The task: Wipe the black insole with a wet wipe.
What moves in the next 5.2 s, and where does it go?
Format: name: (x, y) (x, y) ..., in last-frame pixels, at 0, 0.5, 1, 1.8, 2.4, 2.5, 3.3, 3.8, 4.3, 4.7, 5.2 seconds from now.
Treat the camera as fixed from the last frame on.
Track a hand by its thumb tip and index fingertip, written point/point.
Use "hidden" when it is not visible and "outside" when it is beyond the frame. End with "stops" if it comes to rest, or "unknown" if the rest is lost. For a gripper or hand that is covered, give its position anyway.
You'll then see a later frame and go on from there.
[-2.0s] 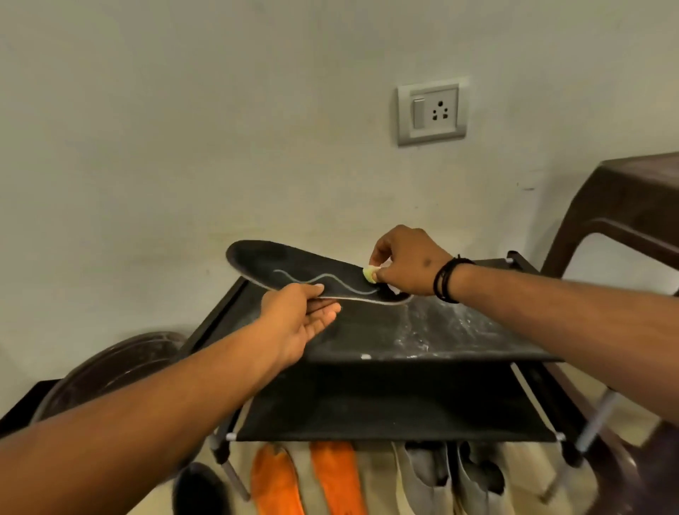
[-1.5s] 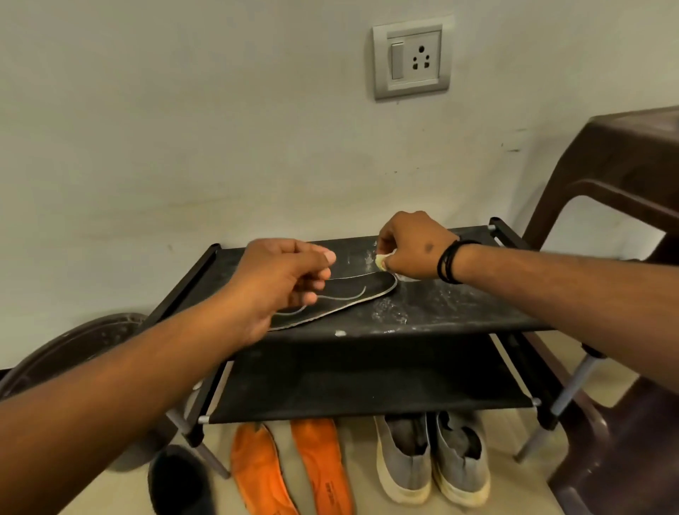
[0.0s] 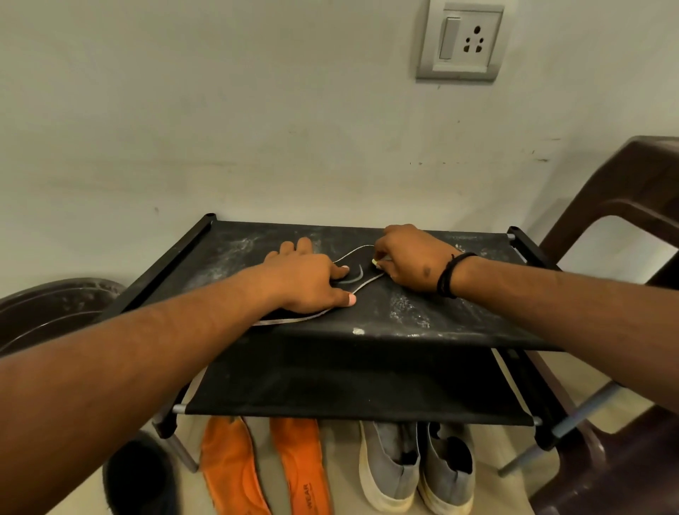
black insole with white edge: (353, 270) (350, 272) (348, 272) (346, 276) (346, 273) (346, 274) (339, 287) (337, 287) (344, 278) stops
wadded white wet wipe: (377, 262) (387, 254) (385, 254) (363, 265) (372, 256) (362, 261) (345, 265) (340, 268) (369, 270) stops
left hand: (355, 296)/(348, 265) (352, 294)/(336, 289) (339, 298)/(336, 285) (341, 297)/(340, 281) (342, 293)/(343, 272) (342, 294)/(342, 275) (340, 298)/(338, 280) (342, 302)/(327, 297) (341, 300)/(333, 287) stops
right hand: (375, 258)/(378, 259) (387, 251)/(389, 254) (385, 254)/(389, 255) (368, 260)/(367, 258) (370, 255)/(370, 256) (359, 262)/(362, 262) (346, 263)/(346, 265) (344, 265)/(341, 267) (377, 266)/(371, 268) stops

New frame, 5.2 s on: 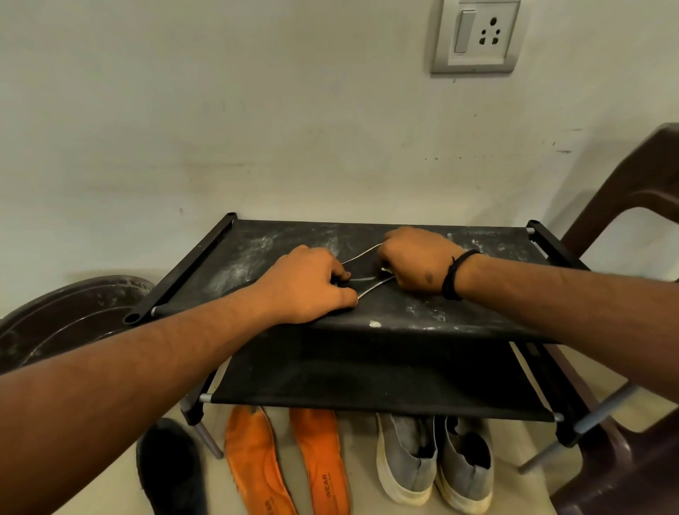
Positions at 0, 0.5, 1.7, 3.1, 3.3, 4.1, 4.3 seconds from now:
black insole with white edge: (361, 272) (360, 273) (355, 282) (354, 278) (348, 277) (347, 280) (343, 284)
wadded white wet wipe: (385, 270) hidden hidden (367, 268) (385, 254) (377, 250) hidden
left hand: (358, 295)/(349, 282) (358, 295)/(350, 282) (358, 296)/(347, 295) (358, 297)/(349, 282) (338, 304)/(342, 281) stops
right hand: (391, 267)/(386, 265) (391, 264)/(385, 259) (376, 280)/(371, 284) (372, 264)/(368, 265) (392, 250)/(385, 250) (383, 246)/(380, 244) (361, 267)/(359, 269)

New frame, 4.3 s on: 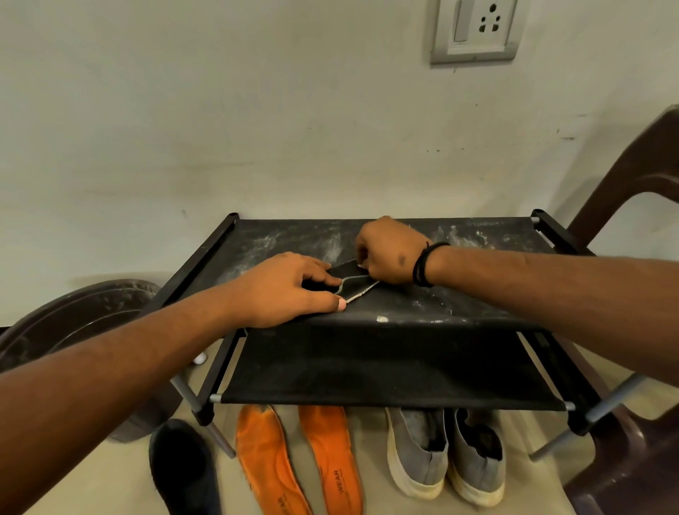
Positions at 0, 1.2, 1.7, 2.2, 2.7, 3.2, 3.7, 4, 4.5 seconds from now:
wadded white wet wipe: hidden hidden hidden hidden hidden (358, 281) (355, 274) (365, 261) hidden
right hand: (366, 262)/(364, 264) (397, 256)/(391, 262) (388, 262)/(383, 269) (377, 266)/(372, 272) (372, 267)/(368, 272) (366, 274)/(361, 279) (369, 266)/(367, 268) (371, 259)/(368, 262) (362, 271)/(365, 270)

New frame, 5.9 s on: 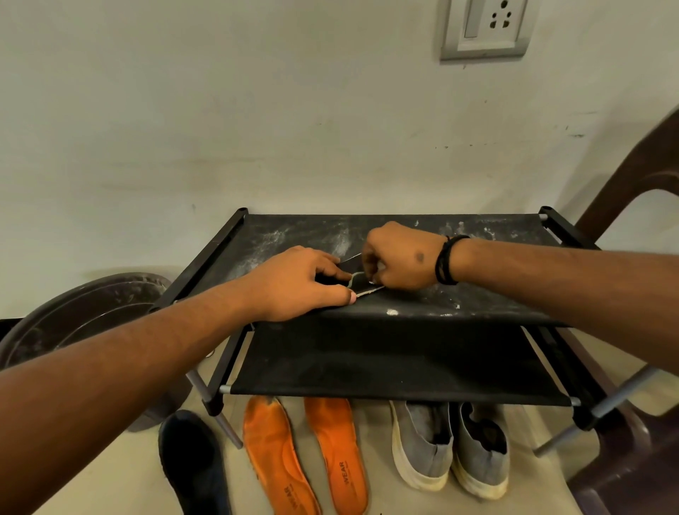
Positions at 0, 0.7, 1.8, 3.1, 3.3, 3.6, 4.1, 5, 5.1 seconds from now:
wadded white wet wipe: (377, 279) hidden (393, 266) (393, 245) (393, 250) (392, 259) (389, 263) stops
right hand: (381, 270)/(380, 275) (413, 240)/(409, 241) (396, 255)/(388, 262) (396, 242)/(386, 244) (392, 248)/(392, 249) (396, 255)/(397, 258) (392, 258)/(384, 255) (394, 260)/(394, 264) (391, 261)/(395, 266)

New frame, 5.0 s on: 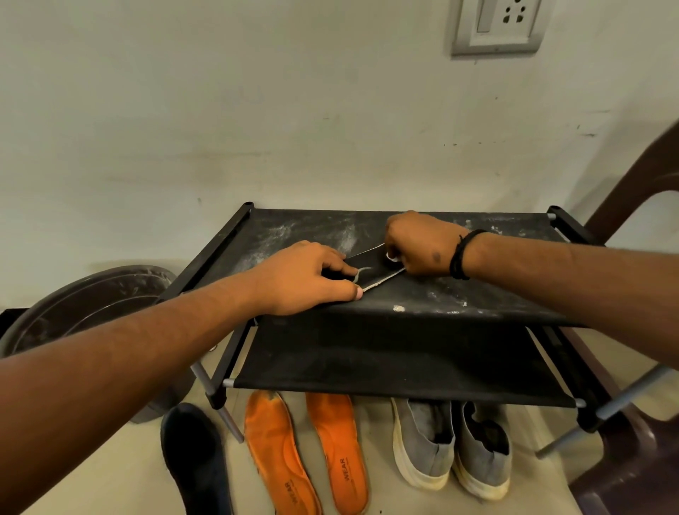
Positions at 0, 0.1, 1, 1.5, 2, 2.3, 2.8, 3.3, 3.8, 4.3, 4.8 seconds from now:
wadded white wet wipe: (392, 257) (390, 259) (395, 249) (394, 252) (376, 256) (388, 274) (387, 276) (387, 277) (385, 272) (369, 260) (419, 248)
right hand: (400, 257)/(399, 261) (396, 258)/(400, 263) (394, 246)/(390, 249) (395, 249)/(389, 247) (381, 248)/(373, 254) (389, 268)/(380, 273) (381, 269)/(376, 270) (382, 271)/(377, 273) (380, 267)/(373, 268) (370, 250)/(360, 254) (421, 243)/(411, 246)

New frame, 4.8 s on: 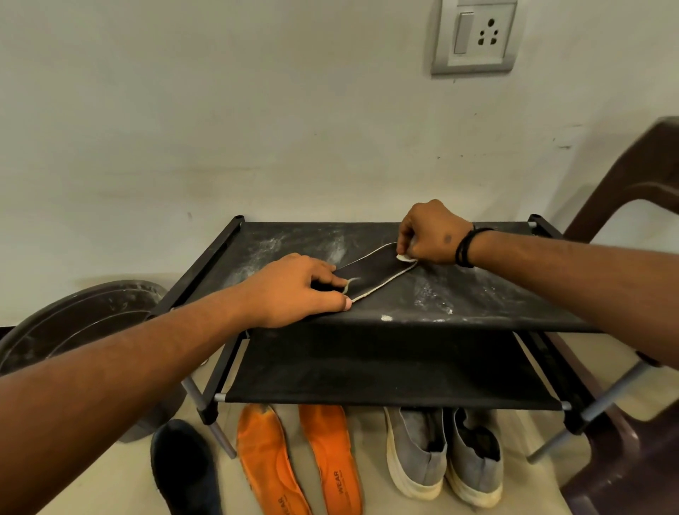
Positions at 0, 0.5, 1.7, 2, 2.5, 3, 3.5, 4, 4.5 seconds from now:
black insole with white edge: (359, 276) (360, 276) (357, 277) (357, 277) (357, 277) (358, 278) (357, 277) (328, 286) (334, 280)
wadded white wet wipe: (405, 258) (384, 258) (395, 259) (398, 269) (405, 256) (392, 250) (399, 254) (399, 252) (389, 248)
left hand: (348, 299)/(351, 281) (349, 300)/(352, 281) (348, 301)/(350, 283) (349, 300)/(351, 283) (348, 300)/(351, 283) (348, 300)/(351, 281) (348, 299)/(351, 281) (360, 255)/(355, 257) (383, 233)/(365, 242)
right hand: (407, 253)/(398, 257) (391, 253)/(385, 258) (399, 253)/(390, 256) (406, 258)/(396, 263) (410, 248)/(402, 253) (394, 247)/(385, 250) (404, 246)/(394, 252) (404, 248)/(398, 243) (392, 243)/(389, 239)

